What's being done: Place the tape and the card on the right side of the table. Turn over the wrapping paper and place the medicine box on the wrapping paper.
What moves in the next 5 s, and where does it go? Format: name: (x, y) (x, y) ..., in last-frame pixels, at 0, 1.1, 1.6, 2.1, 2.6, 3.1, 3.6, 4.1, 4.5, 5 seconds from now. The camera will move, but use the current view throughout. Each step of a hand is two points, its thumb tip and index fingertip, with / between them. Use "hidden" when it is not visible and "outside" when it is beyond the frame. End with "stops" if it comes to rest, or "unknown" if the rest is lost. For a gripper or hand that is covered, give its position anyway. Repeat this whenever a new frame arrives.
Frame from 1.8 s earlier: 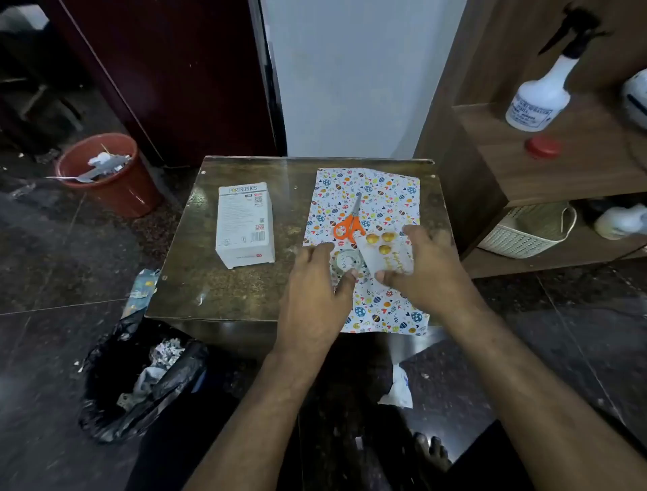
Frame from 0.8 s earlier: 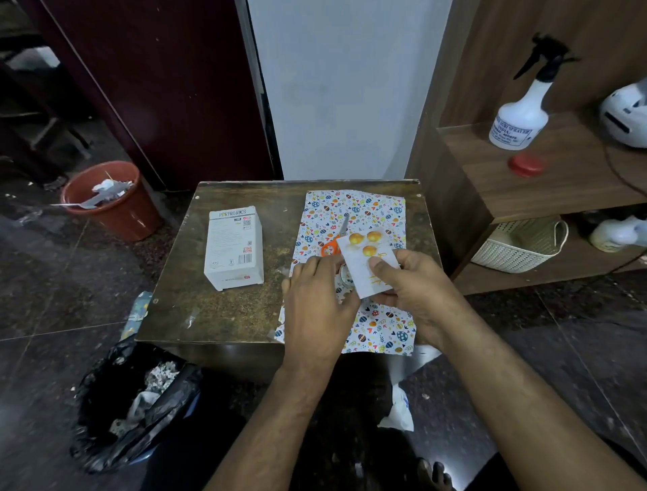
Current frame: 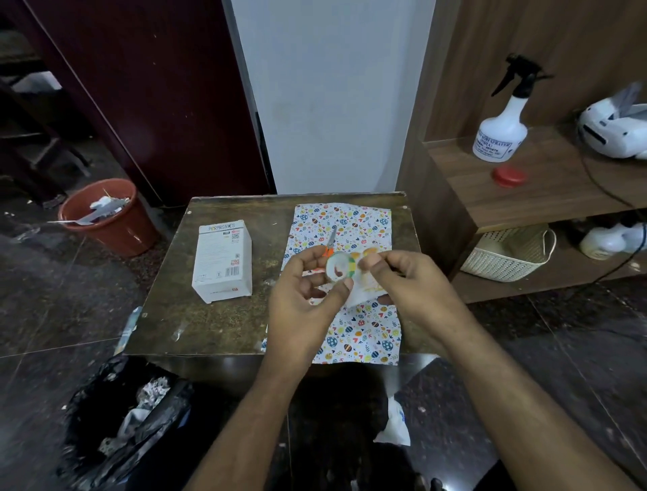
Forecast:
clear tape roll: (341, 267) (398, 279) (416, 284) (367, 269) (383, 281) stops
white card with gold balloons: (366, 277) (407, 285) (421, 294) (375, 271) (386, 272) (397, 277) stops
orange-handled scissors: (330, 248) (330, 248) (330, 248) (330, 248) (330, 248) (330, 248) (277, 271) (353, 253) (374, 247) (380, 257)
patterned wrapping paper: (339, 281) (334, 278) (335, 274) (315, 274) (312, 275) stops
left hand: (346, 280)/(327, 251) (395, 357)/(368, 276) (345, 330)/(348, 287) (304, 324)/(311, 281) (319, 334)/(314, 286) (318, 317)/(304, 292) (291, 317)/(274, 300) (298, 323)/(276, 295) (304, 322)/(278, 301) (272, 297)/(251, 288)
right hand: (368, 254)/(358, 268) (402, 268)/(404, 278) (421, 277)/(431, 297) (372, 259)/(375, 272) (381, 279)/(392, 270) (308, 276)/(303, 258) (293, 284)/(308, 277) (354, 257)/(371, 242) (364, 251)/(384, 241) (295, 313)/(310, 287)

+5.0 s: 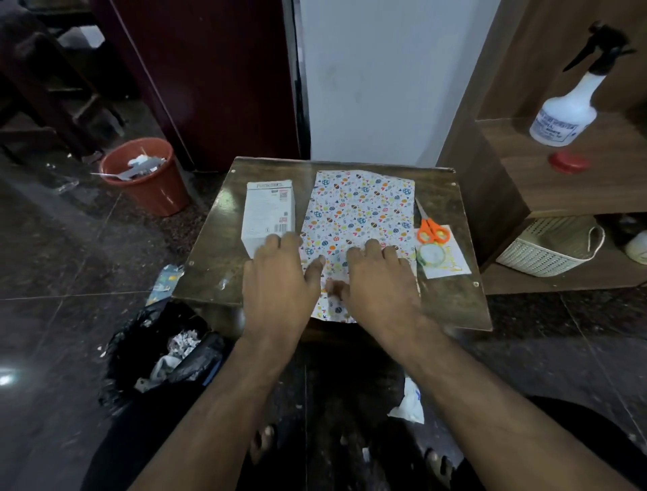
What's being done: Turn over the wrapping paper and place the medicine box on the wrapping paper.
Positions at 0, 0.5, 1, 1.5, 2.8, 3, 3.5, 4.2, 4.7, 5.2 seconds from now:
patterned wrapping paper: (359, 238) (359, 238) (353, 231) (302, 219) (294, 275) (301, 275) (287, 271) (290, 270) (264, 275) (264, 275)
white medicine box: (269, 215) (270, 212) (255, 188) (219, 180) (275, 248) (283, 249) (278, 242) (266, 222) (287, 237) (289, 244)
left hand: (320, 256)/(299, 245) (315, 230)/(270, 185) (276, 206)/(216, 163) (245, 206)/(167, 165) (297, 266)/(241, 218) (302, 269)/(251, 219) (291, 270)/(244, 228) (259, 209)/(257, 230) (311, 243)/(265, 242) (286, 274)/(275, 237)
right hand: (338, 276)/(353, 253) (306, 330)/(314, 263) (307, 268)/(302, 255) (327, 213)/(304, 226) (361, 254)/(374, 230) (361, 253)/(373, 221) (335, 249)/(368, 226) (356, 271)/(349, 235) (322, 255)/(317, 230) (305, 253)/(316, 220)

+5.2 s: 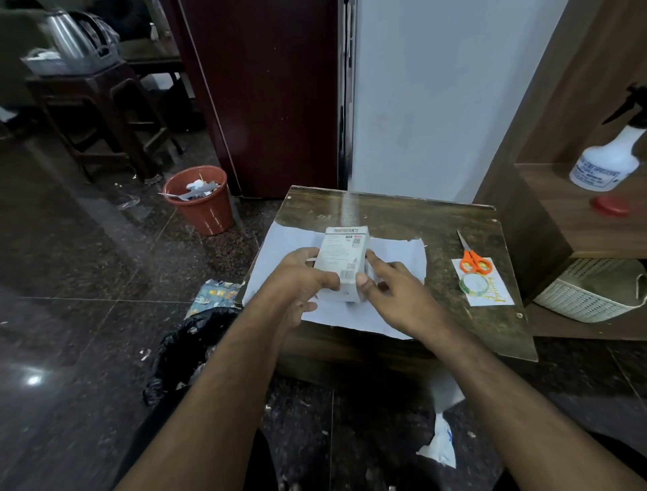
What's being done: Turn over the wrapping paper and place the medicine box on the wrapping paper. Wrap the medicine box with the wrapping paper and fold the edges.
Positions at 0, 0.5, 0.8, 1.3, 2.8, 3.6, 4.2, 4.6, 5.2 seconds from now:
patterned wrapping paper: (334, 289) (334, 289) (334, 289) (334, 289) (334, 289) (334, 279) (333, 282) (321, 280) (315, 281)
white medicine box: (342, 263) (314, 235) (316, 237) (347, 253) (339, 265) (341, 264) (357, 269) (353, 289) (337, 276)
left hand: (341, 289)/(330, 255) (291, 211)/(332, 224) (309, 224)/(323, 230) (344, 247)/(346, 247) (331, 268)/(330, 254) (338, 268)/(333, 238) (356, 270)/(344, 243) (354, 274)/(354, 259) (299, 266)/(274, 251)
right hand: (359, 271)/(367, 244) (351, 271)/(359, 221) (364, 264)/(363, 253) (346, 282)/(365, 231) (354, 308)/(357, 257) (393, 265)/(408, 234) (381, 262)/(385, 220) (357, 266)/(369, 225) (361, 270)/(355, 224)

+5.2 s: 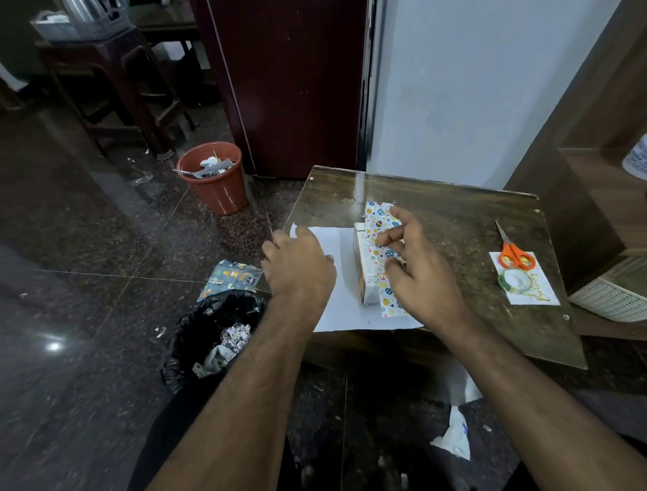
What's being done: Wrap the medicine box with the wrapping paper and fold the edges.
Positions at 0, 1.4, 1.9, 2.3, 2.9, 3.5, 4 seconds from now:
patterned wrapping paper: (353, 275) (389, 270) stops
left hand: (326, 254)/(298, 237) (381, 228)/(374, 244) (350, 229)/(362, 231) (360, 236)/(370, 234) (349, 197)/(370, 230) (379, 266)/(378, 243) (392, 271)/(378, 245)
right hand: (394, 261)/(390, 211) (404, 252)/(401, 236) (386, 232)/(404, 218) (372, 240)/(399, 209) (379, 265)/(385, 226) (387, 273)/(391, 225) (394, 272)/(414, 213)

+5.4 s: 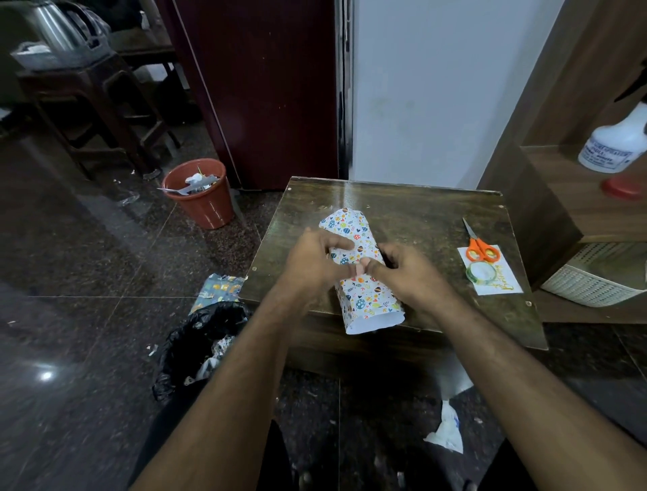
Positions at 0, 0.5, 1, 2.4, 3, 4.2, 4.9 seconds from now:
patterned wrapping paper: (360, 271) (372, 231) (396, 213) (374, 251) (349, 235) (376, 226) (377, 227)
white medicine box: hidden hidden (399, 184) (366, 263) hidden hidden (384, 199)
left hand: (363, 267)/(351, 244) (374, 233)/(358, 193) (399, 236)/(359, 176) (372, 232)/(372, 248) (348, 219)/(354, 233) (377, 233)/(369, 213) (378, 256)/(362, 201)
right hand: (362, 258)/(361, 258) (379, 248)/(389, 207) (402, 239)/(430, 187) (370, 274)/(382, 215) (344, 304)/(383, 208) (401, 219)/(407, 214) (392, 233)/(414, 189)

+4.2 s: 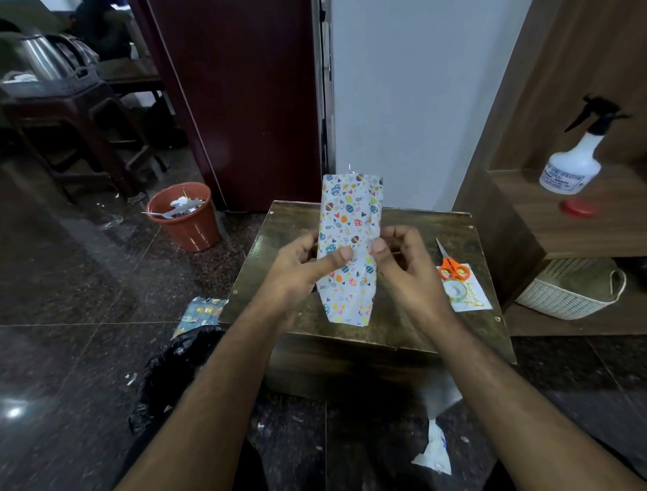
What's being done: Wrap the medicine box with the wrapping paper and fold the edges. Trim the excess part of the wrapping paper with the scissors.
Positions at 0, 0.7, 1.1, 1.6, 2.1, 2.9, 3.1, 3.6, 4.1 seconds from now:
orange-handled scissors: (451, 265) (451, 265) (451, 265) (451, 265) (451, 265) (446, 257) (444, 255) (413, 242) (408, 326)
patterned wrapping paper: (350, 249) (351, 250) (351, 267) (359, 289) (366, 290) (367, 291) (367, 291) (365, 288) (360, 283)
left hand: (350, 256)/(344, 236) (352, 277)/(337, 225) (354, 268)/(350, 275) (342, 273)/(334, 293) (376, 283)/(351, 280) (358, 272)/(363, 275) (359, 272)/(365, 271) (377, 295)/(363, 286) (382, 326)/(367, 300)
right hand: (372, 242)/(378, 236) (363, 255)/(383, 214) (372, 250)/(365, 235) (371, 263)/(368, 258) (447, 259)/(437, 257) (452, 271)/(459, 261) (440, 270)/(458, 265) (401, 257)/(406, 242) (398, 328)/(402, 334)

